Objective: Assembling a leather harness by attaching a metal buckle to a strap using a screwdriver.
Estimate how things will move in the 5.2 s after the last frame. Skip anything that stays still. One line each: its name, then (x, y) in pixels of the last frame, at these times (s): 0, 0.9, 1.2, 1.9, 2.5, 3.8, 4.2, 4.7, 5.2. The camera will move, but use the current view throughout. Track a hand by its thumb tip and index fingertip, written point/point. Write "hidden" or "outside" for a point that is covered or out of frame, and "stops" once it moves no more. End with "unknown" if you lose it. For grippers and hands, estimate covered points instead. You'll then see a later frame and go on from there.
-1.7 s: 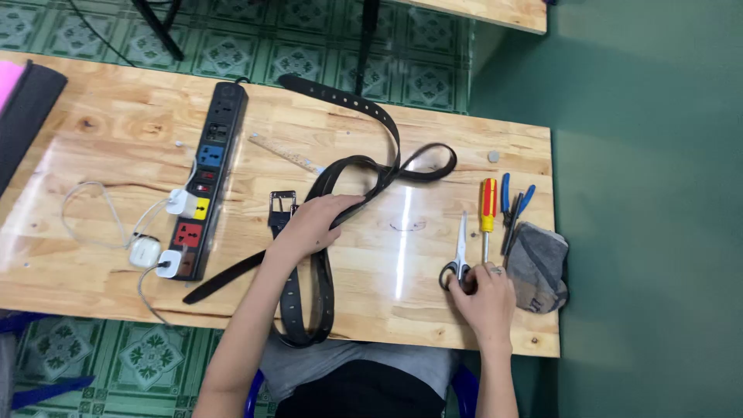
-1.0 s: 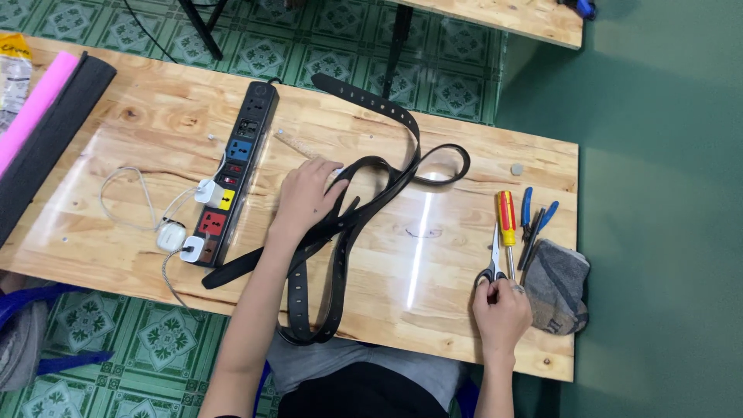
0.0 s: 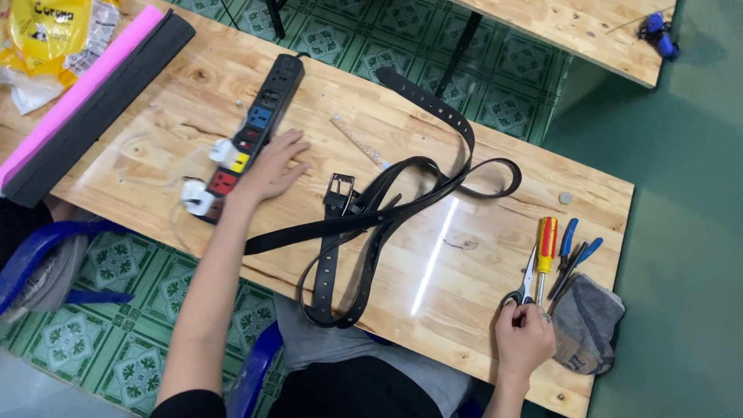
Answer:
black power strip: (248, 138) (237, 128) stops
clear plastic ruler: (360, 142) (362, 150) (343, 137) (471, 324) (585, 300) (581, 305) stops
wide black perforated belt with silver buckle: (370, 261) (370, 261) (370, 261) (370, 261) (371, 260) (354, 236) (359, 249) (371, 238) (373, 247)
wide black stitched belt with dark buckle: (371, 219) (371, 219) (371, 219) (371, 219) (371, 219) (371, 219) (360, 191) (357, 175) (359, 171)
thin black leather strap: (302, 282) (302, 282) (302, 282) (302, 282) (302, 282) (299, 212) (327, 207) (314, 200) (302, 211)
left hand: (309, 166)/(308, 145) (340, 156)/(334, 145) (319, 152)/(321, 144) (426, 321)/(434, 304) (334, 270)/(330, 270) (305, 246)/(284, 239) (302, 267)/(294, 251) (302, 273)/(305, 256) (313, 273)/(300, 238)
right hand: (517, 304)/(514, 325) (517, 302)/(514, 323) (517, 303)/(514, 323) (493, 328)/(487, 324) (516, 329)/(551, 310) (379, 229)/(404, 180) (354, 213)/(356, 174) (353, 187)/(366, 156) (341, 186)/(340, 153)

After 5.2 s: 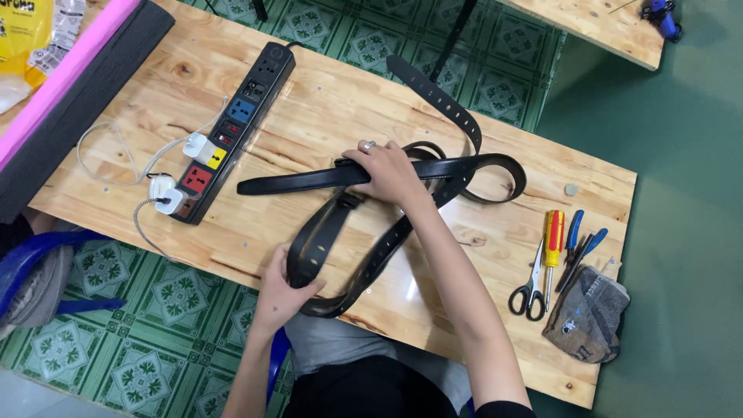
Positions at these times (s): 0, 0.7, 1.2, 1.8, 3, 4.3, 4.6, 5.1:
wide black perforated belt with silver buckle: (383, 251) (387, 249) (387, 266) (404, 263) (375, 246) (370, 186) (377, 182) (385, 179)
wide black stitched belt with dark buckle: (366, 173) (368, 171) (376, 213) stops
thin black leather strap: (311, 221) (287, 225) (292, 190) stops
left hand: (325, 284)/(309, 247) (243, 298)/(258, 301) (355, 323)/(332, 289) (423, 354)/(452, 312) (461, 308)/(486, 258) (465, 234)/(468, 232) (477, 252)/(470, 225) (476, 248)/(463, 243)
right hand: (349, 190)/(346, 155) (345, 181)/(346, 149) (430, 252)/(381, 226) (518, 281)/(502, 273) (501, 289)/(517, 289) (493, 238)/(493, 228) (489, 247)/(493, 236) (494, 245)/(490, 241)

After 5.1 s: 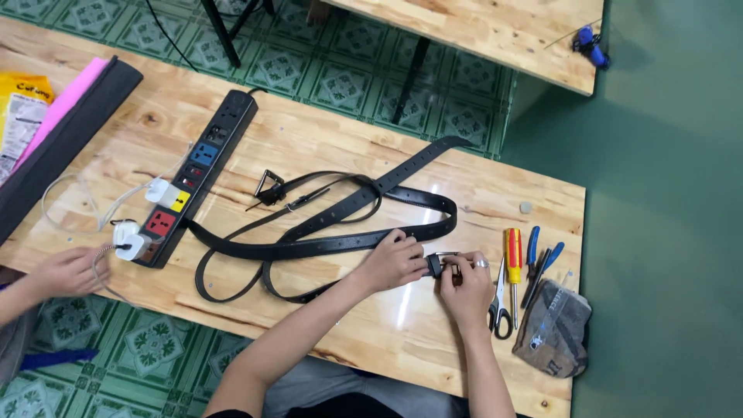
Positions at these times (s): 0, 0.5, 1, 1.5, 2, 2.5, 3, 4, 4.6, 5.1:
yellow and red screwdriver: (513, 257) (513, 257) (513, 257) (513, 257) (514, 249) (486, 254) (469, 258) (457, 258) (456, 243) (449, 247)
left hand: (431, 270)/(419, 266) (430, 276)/(423, 266) (427, 278)/(421, 267) (431, 275)/(424, 267) (424, 267)/(425, 255) (431, 271)/(433, 247) (431, 270)/(433, 255) (431, 269)/(431, 258) stops
right hand: (450, 266)/(445, 263) (453, 265)/(447, 265) (501, 283)/(498, 281) (524, 307)/(526, 304) (507, 259)/(524, 250) (472, 259)/(499, 245) (457, 267)/(482, 254) (446, 263)/(476, 251) (459, 254)/(457, 233) (436, 260)/(438, 261)

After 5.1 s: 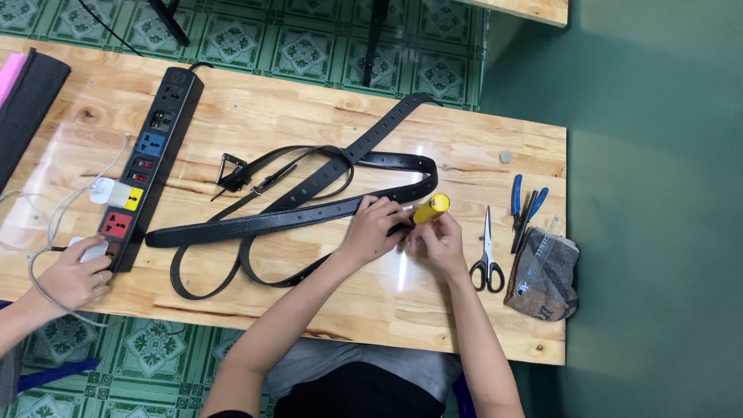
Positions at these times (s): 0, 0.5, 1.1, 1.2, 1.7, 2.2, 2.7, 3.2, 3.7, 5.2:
right hand: (415, 225)/(417, 225) (410, 221)/(411, 218) (413, 219)/(404, 219) (409, 219)/(410, 214) (410, 225)/(413, 222) (403, 223)/(401, 221) (409, 221)/(412, 217) (415, 219)/(404, 216) (411, 220)/(416, 212) (410, 226)/(407, 224)

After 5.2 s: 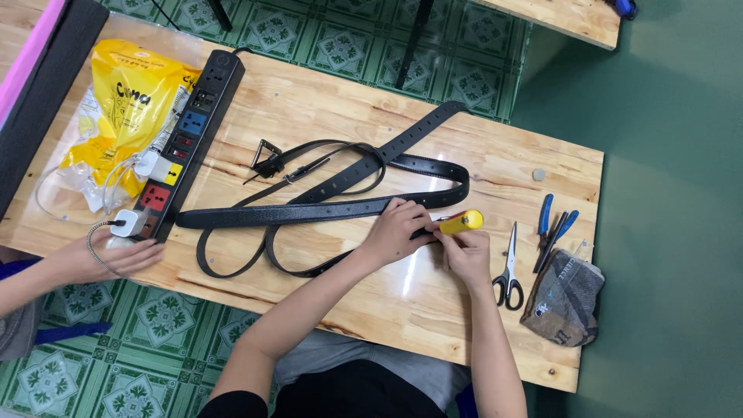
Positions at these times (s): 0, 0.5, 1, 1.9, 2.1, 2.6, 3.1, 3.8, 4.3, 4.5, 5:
right hand: (438, 233)/(435, 231) (429, 224)/(436, 226) (439, 230)/(438, 222) (429, 229)/(436, 224) (425, 229)/(433, 227) (429, 226)/(439, 227) (434, 227)/(443, 231) (439, 229)/(439, 234) (439, 228)/(436, 225) (433, 227)/(455, 218) (441, 231)/(466, 214)

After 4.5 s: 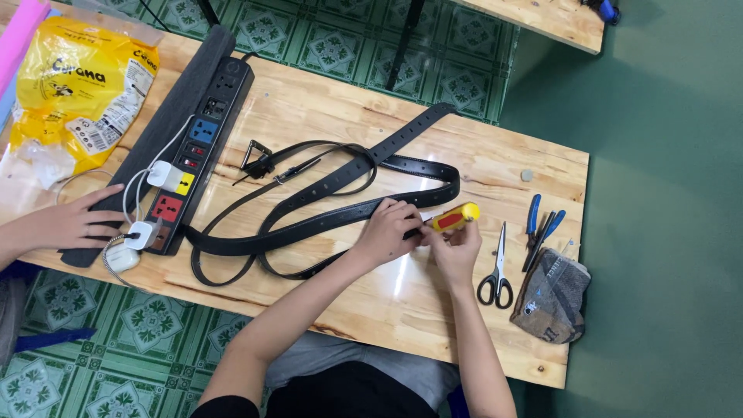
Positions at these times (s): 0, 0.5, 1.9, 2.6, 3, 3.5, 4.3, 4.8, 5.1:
yellow and red screwdriver: (453, 218) (442, 218) (458, 226) (464, 221) (459, 235) (454, 234) (460, 227) (477, 231) (461, 242)
left hand: (424, 236)/(418, 232) (423, 236)/(421, 231) (426, 247)/(429, 238) (428, 250)/(429, 244) (430, 258)/(430, 248) stops
right hand: (424, 227)/(446, 218) (432, 231)/(456, 214) (424, 233)/(452, 223) (434, 237)/(453, 214) (424, 238)/(446, 225) (439, 243)/(454, 217) (443, 241)/(452, 218) (432, 238)/(457, 229) (420, 244)/(442, 235)

